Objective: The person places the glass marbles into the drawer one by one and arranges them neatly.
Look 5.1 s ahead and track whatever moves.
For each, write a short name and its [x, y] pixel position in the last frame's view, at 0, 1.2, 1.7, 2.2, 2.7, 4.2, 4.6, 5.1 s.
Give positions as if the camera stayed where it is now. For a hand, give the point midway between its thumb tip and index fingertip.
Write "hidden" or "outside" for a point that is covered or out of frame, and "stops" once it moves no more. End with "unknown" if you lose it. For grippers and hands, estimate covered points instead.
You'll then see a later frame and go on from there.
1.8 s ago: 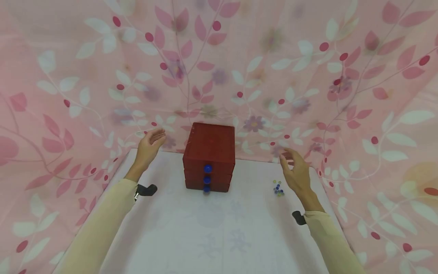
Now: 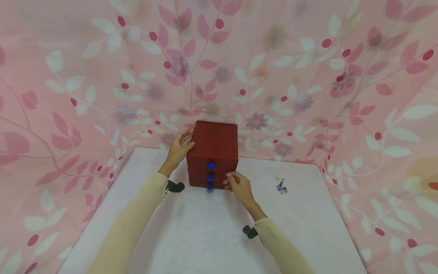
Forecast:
right hand: [226, 176] [210, 169] [208, 168] [208, 169] [208, 172] [207, 182] [206, 183] [206, 186]

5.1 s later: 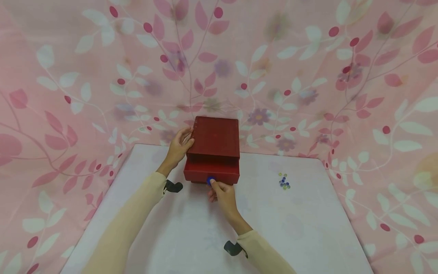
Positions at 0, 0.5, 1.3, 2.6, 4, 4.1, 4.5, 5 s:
right hand: [207, 184] [207, 187] [207, 189] [275, 179] [290, 186] stops

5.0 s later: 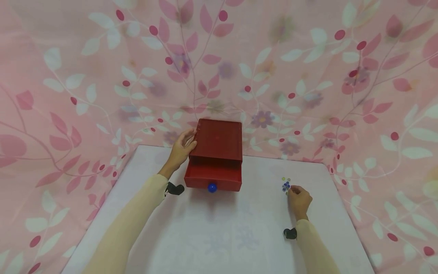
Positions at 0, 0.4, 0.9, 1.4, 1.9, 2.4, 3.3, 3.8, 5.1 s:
small glass marble: [289, 189] [290, 188] [288, 180] [274, 172] [259, 166] [249, 163] [234, 163] [228, 166] [223, 175]
right hand: [291, 189] [291, 189] [289, 181] [273, 172] [259, 167] [249, 164] [234, 164] [226, 167] [222, 179]

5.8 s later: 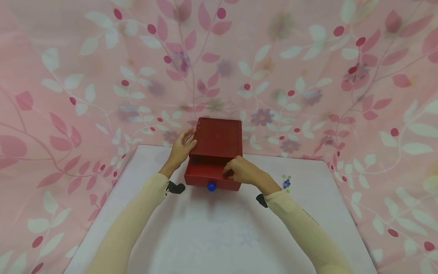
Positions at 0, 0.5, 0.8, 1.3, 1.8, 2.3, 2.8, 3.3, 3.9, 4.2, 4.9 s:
right hand: [223, 178] [223, 179] [223, 179] [223, 178] [222, 174] [225, 168] [247, 156] [267, 163] [287, 175] [289, 181] [289, 184]

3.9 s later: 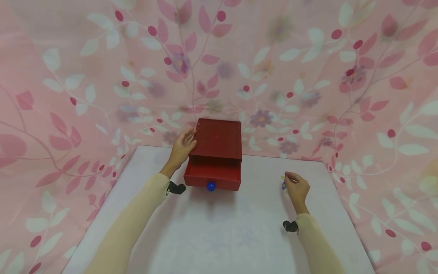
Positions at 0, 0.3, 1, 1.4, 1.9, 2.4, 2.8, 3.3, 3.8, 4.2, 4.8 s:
small glass marble: hidden hidden hidden hidden [286, 185] [286, 184] [286, 185] [286, 185] [287, 183] [286, 183] [282, 177]
right hand: [285, 175] [288, 181] [288, 185] [288, 187] [287, 186] [287, 185] [286, 185] [287, 186] [288, 184] [287, 183] [282, 177]

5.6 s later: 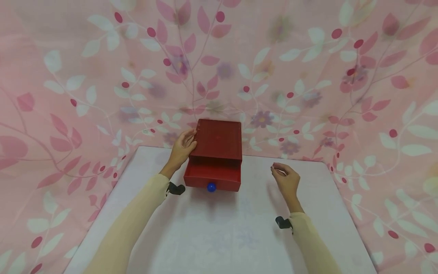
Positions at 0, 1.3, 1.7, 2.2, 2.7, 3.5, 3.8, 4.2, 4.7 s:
small glass marble: [272, 167] [248, 160] [241, 161] [233, 164] [226, 166] [220, 169] [218, 172] stops
right hand: [272, 168] [249, 162] [242, 162] [232, 165] [225, 168] [219, 170] [216, 174] stops

